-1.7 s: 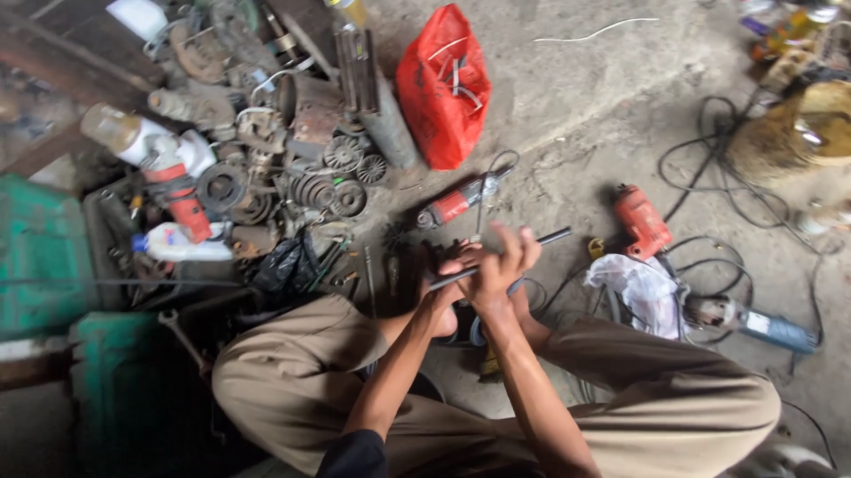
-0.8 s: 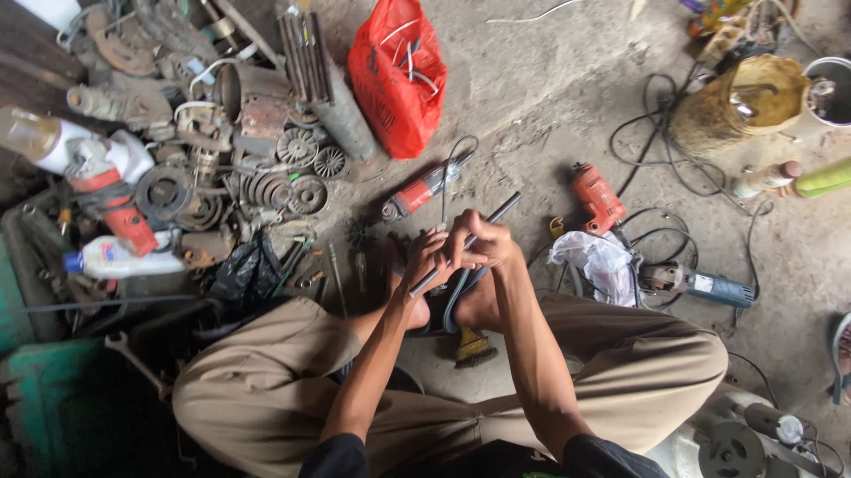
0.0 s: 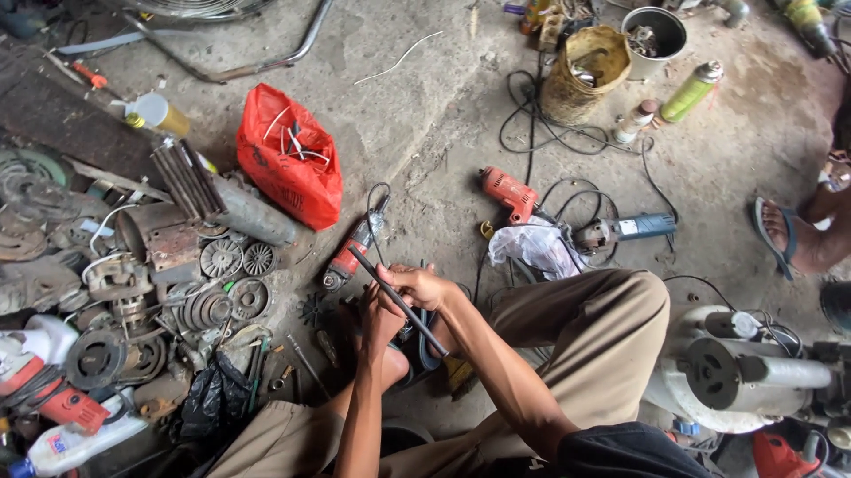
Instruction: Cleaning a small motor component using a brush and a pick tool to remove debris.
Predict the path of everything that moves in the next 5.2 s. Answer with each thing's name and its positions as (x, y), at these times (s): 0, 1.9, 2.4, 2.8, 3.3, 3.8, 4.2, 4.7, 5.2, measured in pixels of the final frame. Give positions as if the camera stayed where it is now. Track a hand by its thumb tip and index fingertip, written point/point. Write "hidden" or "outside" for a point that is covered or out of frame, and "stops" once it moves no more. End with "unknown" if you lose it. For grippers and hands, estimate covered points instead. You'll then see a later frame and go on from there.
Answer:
left hand: (416, 299)/(399, 287) (396, 310)/(396, 301) (398, 316)/(392, 298) (403, 309)/(392, 302) (404, 310)/(395, 299) (402, 304)/(398, 295) (407, 304)/(397, 295) (406, 306)/(393, 304) (409, 307)/(395, 304)
right hand: (378, 261)/(393, 305) (360, 323)/(397, 261) (364, 333)/(382, 257) (399, 264)/(357, 293) (382, 302)/(397, 265) (372, 319)/(412, 252) (383, 307)/(344, 264) (397, 289)/(354, 298) (389, 250)/(400, 303)

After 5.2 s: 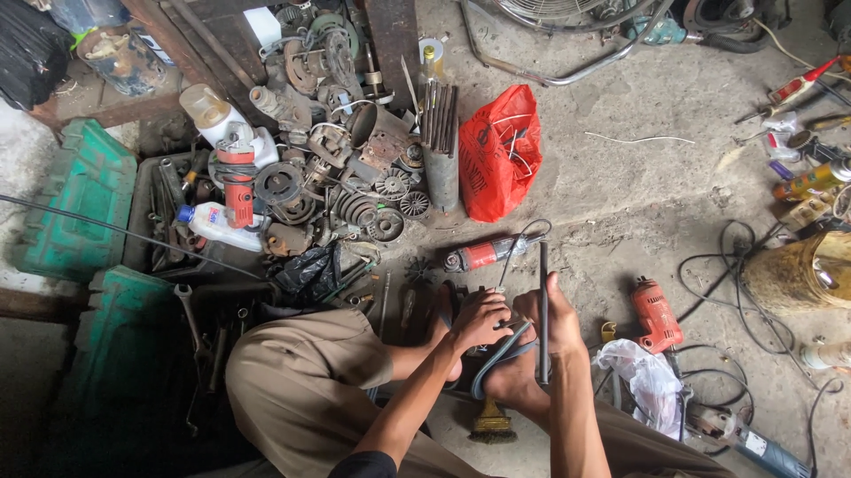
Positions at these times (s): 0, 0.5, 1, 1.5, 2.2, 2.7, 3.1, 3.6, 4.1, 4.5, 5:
metal T-handle socket wrench: (543, 313) (537, 322) (537, 303) (526, 305) (541, 310) (543, 317) (599, 337) (646, 354) (675, 360) (686, 355) (677, 358)
left hand: (512, 333)/(504, 320) (511, 333)/(502, 322) (513, 335)/(502, 322) (510, 332)/(501, 321) (512, 331)/(501, 321) (507, 334)/(504, 323) (505, 325)/(503, 323) (505, 319)/(507, 317) (498, 310)/(507, 311) (504, 301)/(512, 298) (505, 309)/(509, 306)
right hand: (565, 273)/(539, 320) (529, 320)/(550, 278) (537, 298)/(504, 282) (540, 281)/(515, 307) (531, 311)/(551, 293) (568, 298)/(536, 315) (642, 315)/(602, 332) (709, 344)/(671, 352) (733, 346)/(696, 353) (734, 341)/(702, 348) (721, 344)/(690, 352)

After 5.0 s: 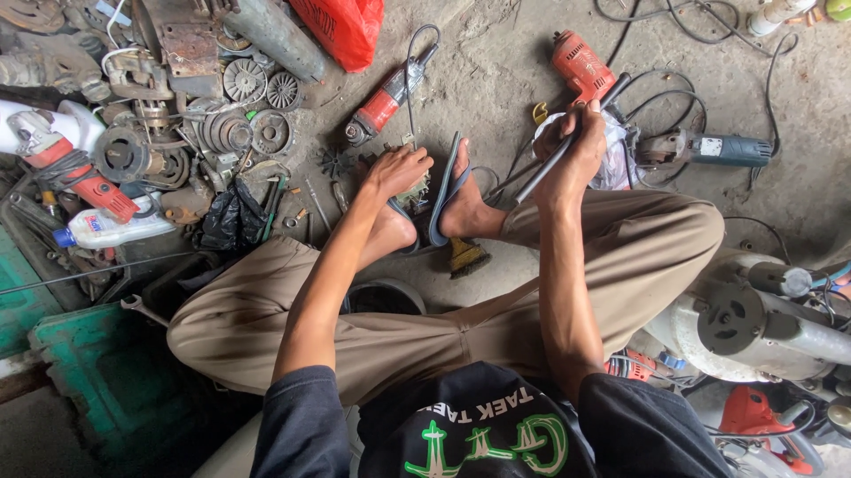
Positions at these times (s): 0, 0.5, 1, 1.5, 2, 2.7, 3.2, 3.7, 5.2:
metal T-handle socket wrench: (564, 147) (562, 150) (557, 149) (559, 149) (541, 151) (475, 203) (443, 208) (466, 153) (466, 153)
yellow-handled paintbrush: (467, 258) (467, 258) (467, 258) (467, 258) (467, 258) (467, 258) (467, 258) (467, 258) (481, 219)
long thin metal bolt: hidden hidden hidden hidden hidden (400, 183) (384, 176) (365, 188) (372, 185)
left hand: (422, 170)/(423, 164) (426, 174)/(425, 164) (427, 173)/(424, 164) (426, 165)/(416, 165) (418, 159)/(409, 159) (366, 166)/(378, 169) (379, 170)/(384, 160) (349, 169)/(358, 164) (351, 194)/(351, 187)
right hand: (598, 108)/(572, 134) (596, 110)/(573, 136) (587, 110)/(566, 135) (591, 110)/(569, 133) (563, 107)/(544, 133) (440, 178)/(440, 196) (412, 213)/(419, 208) (421, 174)/(440, 167) (458, 228)/(465, 220)

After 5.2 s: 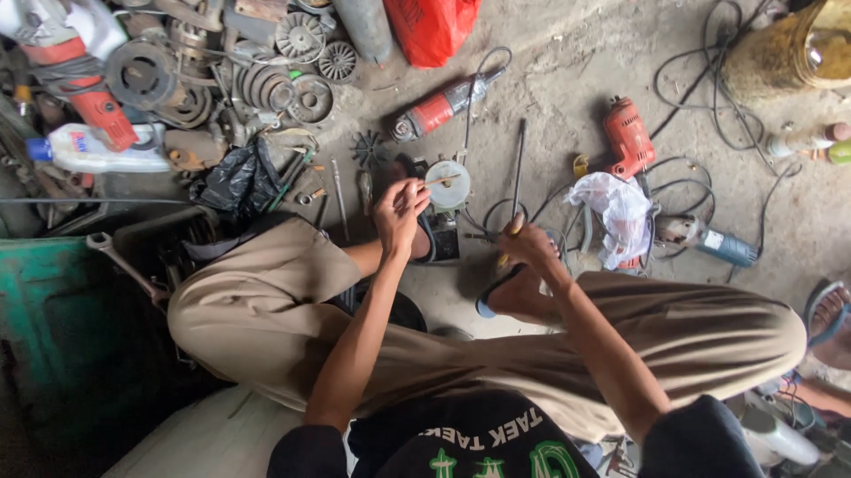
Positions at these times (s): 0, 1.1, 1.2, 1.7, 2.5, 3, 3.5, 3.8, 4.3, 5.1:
yellow-handled paintbrush: (511, 240) (484, 225) (494, 217) (459, 232) (484, 213) (492, 208) (462, 221) (490, 208) (458, 222) (526, 195)
long thin metal bolt: (439, 182) (447, 197) (442, 199) (452, 192) (440, 199) (433, 203) (446, 197) stops
left hand: (415, 185)/(415, 177) (431, 210)/(434, 202) (432, 210)/(434, 203) (431, 211)/(434, 206) (427, 211)/(429, 204) (426, 211)/(428, 203) (425, 211)/(428, 205) (425, 210)/(427, 203) (425, 210)/(426, 204) (423, 207)/(424, 198)
right hand: (498, 246)/(503, 239) (473, 235)/(472, 208) (476, 228)/(474, 204) (465, 229)/(459, 208) (471, 223)/(466, 216) (473, 216)/(473, 216) (465, 228)/(464, 228) (475, 217)/(473, 215) (465, 230)/(462, 229) (525, 177)/(517, 181)

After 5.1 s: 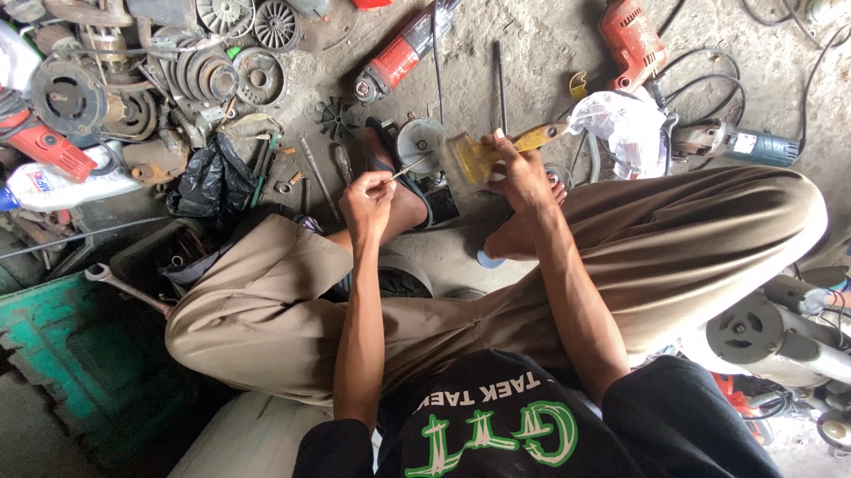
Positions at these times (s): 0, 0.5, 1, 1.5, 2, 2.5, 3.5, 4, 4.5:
yellow-handled paintbrush: (499, 150) (444, 173) (467, 164) (486, 163) (452, 182) (486, 160) (426, 191) (466, 163) (528, 141)
right hand: (490, 133)/(486, 137) (430, 178)/(436, 165) (452, 168)/(453, 159) (467, 171)/(469, 164) (439, 185)/(440, 165) (468, 160)/(477, 147) (427, 196)/(433, 189) (446, 170)/(452, 158) (502, 152)/(510, 150)

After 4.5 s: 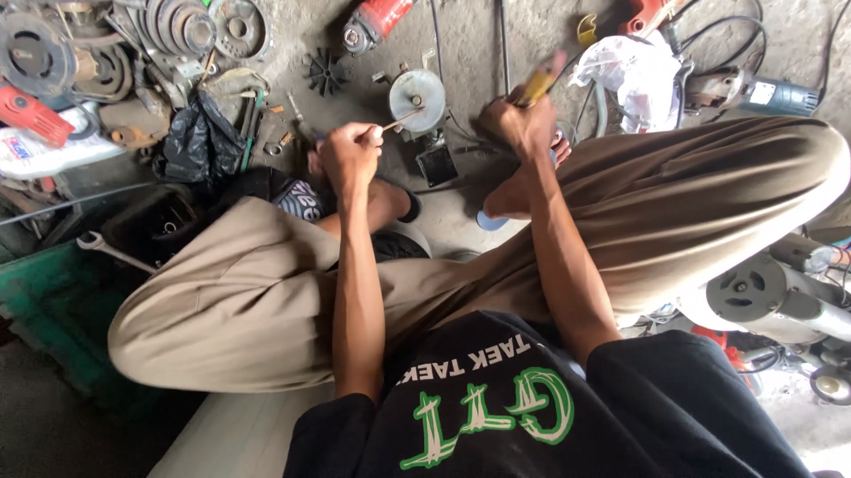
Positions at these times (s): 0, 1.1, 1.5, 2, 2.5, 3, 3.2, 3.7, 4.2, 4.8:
yellow-handled paintbrush: (529, 93) (496, 103) (499, 91) (482, 105) (457, 119) (439, 131) (469, 106) (454, 117) (445, 122) (420, 142)
long thin metal bolt: (400, 121) (410, 121) (409, 115) (401, 128) (395, 133) (394, 132) (394, 132) (394, 132) (396, 133) (390, 137)
right hand: (500, 105)/(509, 103) (481, 104)/(500, 114) (486, 89)/(481, 89) (453, 121)/(463, 107) (446, 134)/(447, 125) (438, 139)/(445, 125) (448, 127)/(461, 114) (427, 130)/(447, 123) (418, 133)/(440, 117) (403, 148)/(408, 130)

